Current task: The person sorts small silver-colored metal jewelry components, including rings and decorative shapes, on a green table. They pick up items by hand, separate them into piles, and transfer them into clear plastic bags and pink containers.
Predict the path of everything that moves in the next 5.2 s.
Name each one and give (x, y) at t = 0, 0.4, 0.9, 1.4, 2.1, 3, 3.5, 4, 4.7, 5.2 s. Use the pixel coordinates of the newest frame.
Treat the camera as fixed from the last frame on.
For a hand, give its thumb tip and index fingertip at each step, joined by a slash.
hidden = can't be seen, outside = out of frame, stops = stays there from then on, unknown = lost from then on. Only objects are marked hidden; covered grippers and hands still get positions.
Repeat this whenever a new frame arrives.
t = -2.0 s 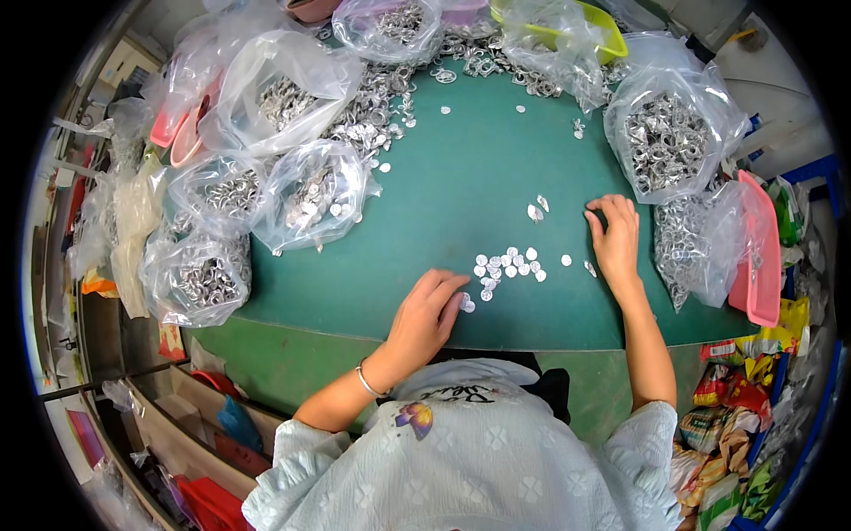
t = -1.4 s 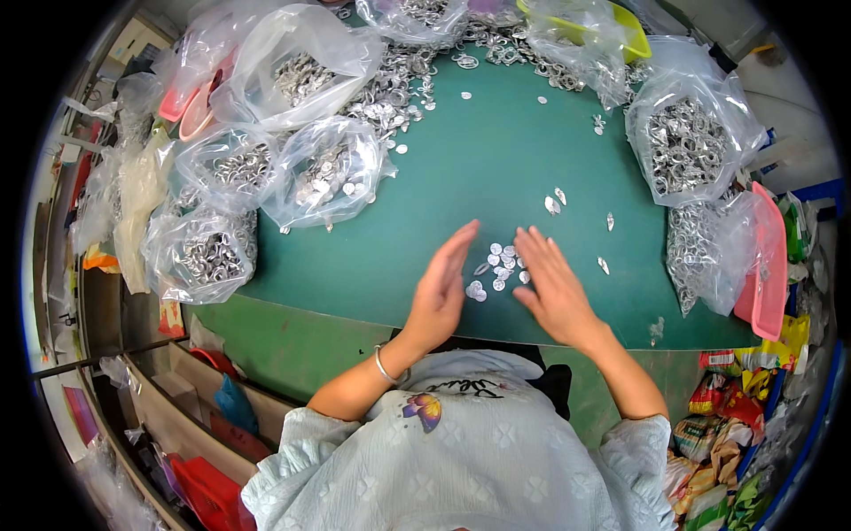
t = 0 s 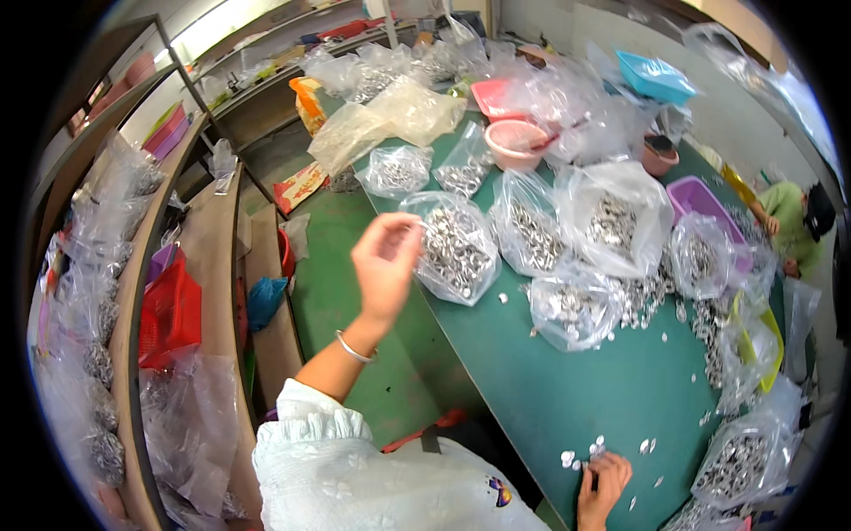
bunch of small silver discs: (586, 454) (586, 454) (586, 454) (566, 455) hidden (503, 373) (517, 381) (563, 300) hidden hidden
nearly empty clear plastic bag: (743, 353) (743, 353) (743, 353) (743, 353) (743, 353) (743, 353) (743, 353) (743, 353) (742, 350) (762, 355)
left hand: (420, 231)/(419, 224) (383, 169)/(381, 166) (468, 333)/(479, 331) (531, 478)/(530, 503) (534, 481)/(542, 498) (510, 341)/(530, 343) (530, 353)/(540, 359) (557, 289)/(553, 289) (676, 342)/(679, 329) (692, 354)/(701, 323)
right hand: (588, 470)/(593, 470) (591, 474)/(597, 466) (640, 485)/(645, 482) (557, 471)/(583, 439) (498, 508)/(503, 494) (579, 481)/(577, 475) (576, 482)/(573, 474) (570, 481)/(570, 474) (743, 373)/(754, 377) (749, 361)/(762, 345)

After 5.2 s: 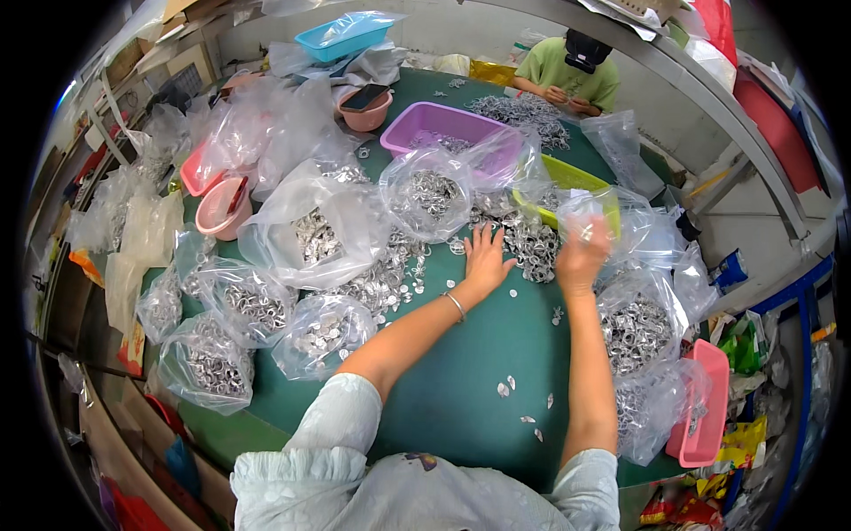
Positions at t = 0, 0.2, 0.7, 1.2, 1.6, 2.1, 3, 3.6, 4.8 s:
heap of mixed silver jewelry parts: (527, 242) (519, 234) (518, 235) (508, 273) (463, 340) (461, 371) (449, 371) (438, 355) (438, 355)
left hand: (510, 262)/(501, 230) (515, 256)/(499, 224) (522, 251)/(503, 226) (506, 279)/(498, 264) (463, 361)/(454, 305) (440, 373)/(445, 354) (428, 383)/(446, 362) (419, 396)/(433, 382) (404, 388)/(419, 373)
right hand: (573, 238)/(577, 218) (527, 249)/(536, 233) (531, 237)/(550, 226) (506, 278)/(521, 262) (470, 350)/(469, 330) (477, 393)/(484, 372) (518, 369)/(524, 367) (507, 352)/(522, 347) (556, 361)/(563, 350)

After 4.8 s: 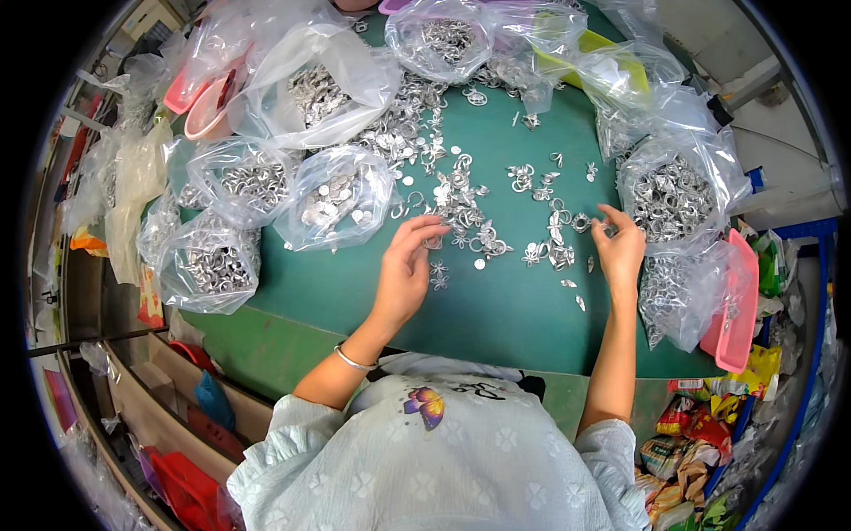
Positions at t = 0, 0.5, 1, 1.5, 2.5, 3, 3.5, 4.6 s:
heap of mixed silver jewelry parts: (472, 216) (472, 216) (472, 216) (472, 216) (472, 216) (474, 203) (510, 248) (510, 248)
large handful of silver rings: hidden (600, 281) (470, 336) (452, 335) (428, 337) (433, 304) (441, 308) (464, 317)
left hand: (428, 249)/(445, 229) (465, 279)/(481, 250) (486, 308)/(494, 324) (463, 316)/(488, 299) (417, 315)/(445, 304) (420, 280)/(444, 277) (432, 282)/(456, 274) (445, 280)/(480, 285)
right hand: (594, 222)/(599, 211) (612, 263)/(590, 241) (486, 229)/(493, 211) (461, 225)/(460, 207) (432, 279)/(425, 252) (464, 198)/(467, 172) (518, 191)/(517, 184) (550, 215)/(550, 209)

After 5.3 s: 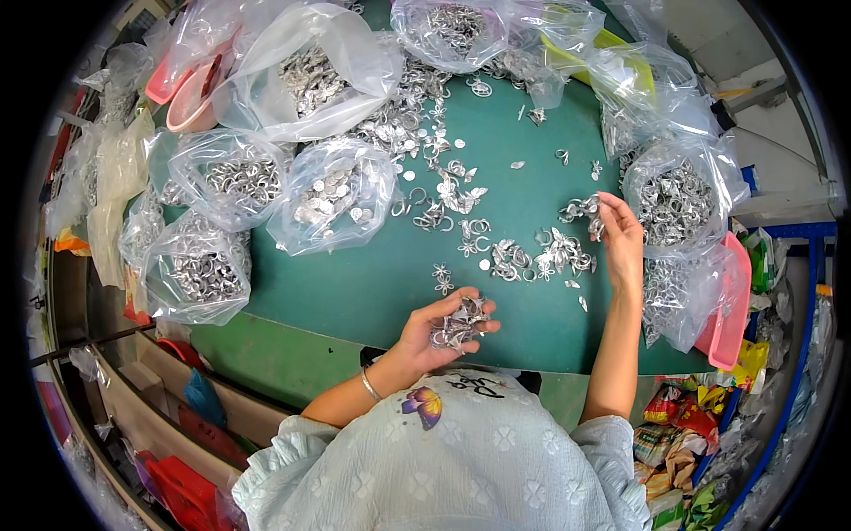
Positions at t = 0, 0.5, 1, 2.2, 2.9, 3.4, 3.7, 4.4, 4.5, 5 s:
clear plastic bag full of silver rings: (675, 198) (675, 198) (675, 198) (675, 198) (660, 196) (699, 184) (702, 186) (705, 188) (708, 191) (713, 190)
small white paper slip: hidden hidden hidden hidden hidden (646, 214) (646, 214) (646, 214) (646, 210) (638, 194)
left hand: (455, 295)/(473, 294) (455, 298)/(471, 297) (443, 300)/(458, 294) (686, 165)/(679, 153) (622, 168)/(608, 164) (680, 127)/(660, 131) (687, 131)/(673, 138) (698, 132)/(689, 137) (703, 136)/(694, 141) (712, 130)/(705, 135)
right hand: (599, 208)/(595, 198) (567, 216)/(577, 199) (602, 253)/(605, 235) (669, 236)/(701, 240) (697, 227)/(698, 219) (746, 229)/(748, 219) (714, 254)/(727, 260) (613, 221)/(625, 207) (630, 214)/(653, 211) (617, 203)/(638, 197)

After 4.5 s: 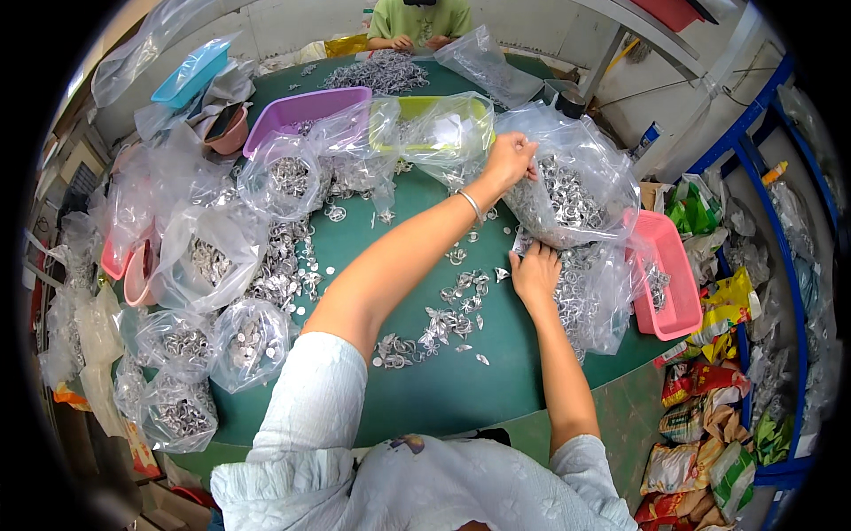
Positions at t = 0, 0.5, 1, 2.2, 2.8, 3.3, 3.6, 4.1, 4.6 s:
clear plastic bag full of silver rings: (568, 191) (572, 187) (564, 190) (560, 193) (531, 225) stops
heap of mixed silver jewelry parts: (436, 331) (436, 331) (436, 331) (436, 331) (441, 313) (438, 321) (414, 340) (413, 353) (410, 347)
small white paper slip: (524, 243) (508, 234) (487, 238) (539, 254) hidden hidden hidden hidden hidden
left hand: (538, 144)/(532, 155) (545, 132)/(539, 142) (540, 137)/(534, 146) (528, 145)/(523, 155) (445, 220)/(446, 205) (414, 346)/(416, 318) (378, 372)/(385, 362) (411, 368)/(422, 348) (387, 368)/(393, 355)
right hand: (513, 253)/(535, 239) (495, 251)/(514, 234) (476, 256)/(475, 246) (476, 204)/(477, 188) (459, 272)/(459, 248) (463, 312)/(470, 284) (437, 360)/(435, 330) (443, 291)/(441, 278) (468, 313)/(468, 301)

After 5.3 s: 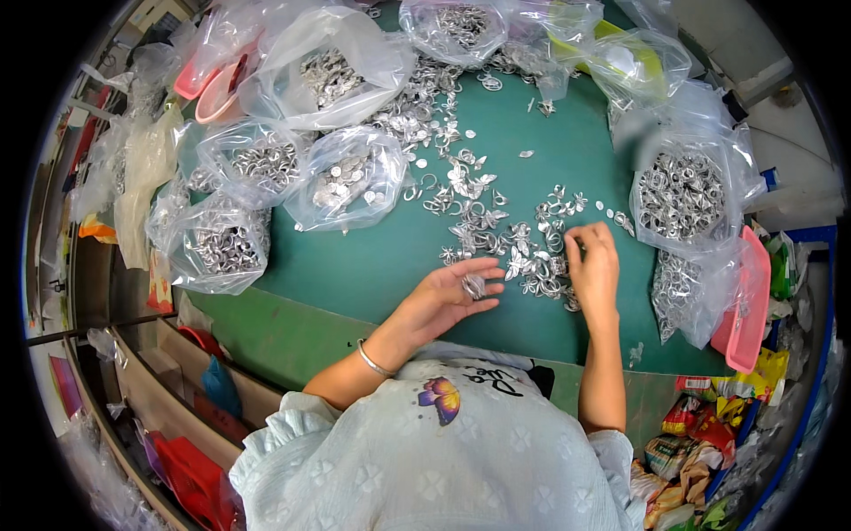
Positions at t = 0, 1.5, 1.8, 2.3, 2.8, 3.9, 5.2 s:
small handful of silver rings: (473, 285) (454, 337) (468, 336) (488, 335) (500, 330) (490, 309) (517, 323)
left hand: (475, 287)/(496, 265) (481, 308)/(496, 305) (503, 306)/(516, 298) (518, 311)/(532, 309) (533, 296)/(549, 303) (514, 272)/(525, 270) (525, 287)/(549, 294)
right hand: (571, 241)/(573, 236) (579, 236)/(582, 221) (567, 287)/(572, 263) (601, 280)/(609, 268) (568, 304)/(574, 294) (577, 306)/(582, 286) (555, 310)/(559, 293)

